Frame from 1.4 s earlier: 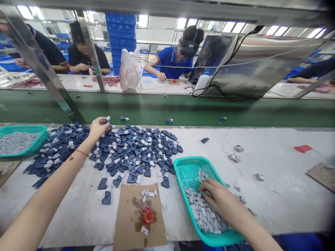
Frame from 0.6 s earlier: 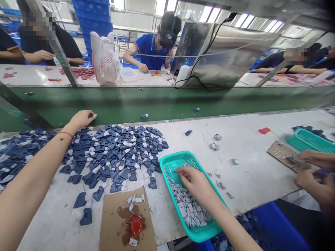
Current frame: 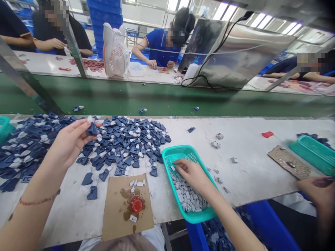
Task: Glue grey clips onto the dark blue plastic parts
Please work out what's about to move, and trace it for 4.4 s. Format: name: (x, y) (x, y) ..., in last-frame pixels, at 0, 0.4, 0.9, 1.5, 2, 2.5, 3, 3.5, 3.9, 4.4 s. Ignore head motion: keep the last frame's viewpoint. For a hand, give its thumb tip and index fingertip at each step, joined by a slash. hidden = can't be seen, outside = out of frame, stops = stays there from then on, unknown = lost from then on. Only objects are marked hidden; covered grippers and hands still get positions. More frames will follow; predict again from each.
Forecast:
dark blue plastic part with grey tip: (92, 127) (97, 189) (104, 212) (99, 228) (97, 238) (99, 230) (109, 224) (108, 227) (108, 229) (108, 233)
small grey clip: hidden hidden hidden (132, 205) (132, 203) (132, 204) (126, 216) (114, 225) (116, 229) (117, 234)
left hand: (92, 122)/(95, 124) (101, 180)/(99, 176) (106, 206)/(110, 195) (104, 223)/(103, 216) (108, 227)/(108, 213) (102, 222)/(113, 206) (115, 221)/(113, 212) (114, 226)/(111, 219) (114, 228)/(112, 218) (113, 232)/(114, 220)
right hand: (177, 165)/(172, 165) (177, 170)/(170, 171) (174, 170)/(172, 171) (135, 205)/(132, 210) (135, 203)/(133, 211) (134, 204)/(132, 213) (126, 218)/(128, 215) (114, 230)/(114, 225) (114, 232)/(113, 234) (129, 215)/(117, 212)

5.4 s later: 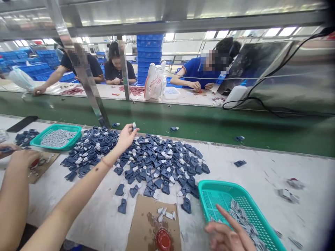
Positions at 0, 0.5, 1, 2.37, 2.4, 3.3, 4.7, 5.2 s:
dark blue plastic part with grey tip: (174, 129) (174, 129) (174, 129) (169, 146) (169, 146) (135, 219) outside outside
left hand: (137, 130)/(136, 126) (133, 117)/(131, 117) unknown
right hand: (221, 220)/(208, 204) (242, 227)/(233, 217) (226, 222)/(220, 222) (230, 229)/(223, 231) (230, 229)/(222, 230) (218, 222)/(213, 218) (160, 240)/(155, 243) (160, 242)/(154, 246)

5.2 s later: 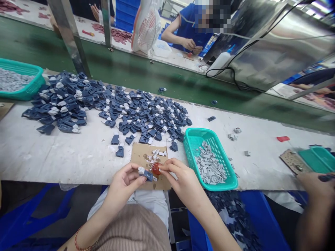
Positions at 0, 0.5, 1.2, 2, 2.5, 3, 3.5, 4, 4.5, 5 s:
dark blue plastic part with grey tip: (147, 174) (154, 174) (156, 175) (133, 117) (114, 74) (106, 74) (97, 74) (97, 74) (97, 74) hidden
dark blue plastic part with grey tip: (163, 89) (163, 89) (163, 89) (163, 89) (163, 89) (169, 53) (219, 21) (141, 126) (133, 165) (139, 167)
left hand: (147, 176)/(143, 173) (156, 176)/(149, 172) (160, 177)/(157, 175) (146, 113)/(138, 104) (123, 76)/(119, 73) (135, 80)/(132, 80) (143, 76)/(140, 74) (139, 128)/(134, 124) (136, 165)/(131, 158) (141, 169)/(139, 164)
right hand: (164, 167)/(158, 171) (160, 175)/(159, 171) (162, 166)/(149, 163) (210, 154)/(195, 149) (207, 149)/(201, 147) (203, 138)/(197, 138) (203, 145)/(198, 143) (199, 144)/(195, 145) (200, 145)/(197, 145) (174, 167)/(166, 164)

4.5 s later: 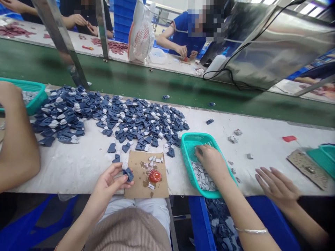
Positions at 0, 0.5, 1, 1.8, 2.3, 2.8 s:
dark blue plastic part with grey tip: (128, 173) (133, 175) (132, 174) (133, 176) (136, 178) (136, 178)
small grey clip: hidden (161, 173) (155, 174) (156, 176) (157, 178) (157, 178)
left hand: (129, 173)/(126, 166) (135, 177)/(133, 172) (136, 176)/(133, 171) (137, 178)/(134, 172) (139, 180)/(135, 174) (139, 180)/(136, 174)
right hand: (197, 149)/(194, 149) (167, 174)/(160, 171) (160, 177)/(153, 174) (162, 177)/(156, 176) (163, 179)/(158, 179) (163, 180)/(157, 176)

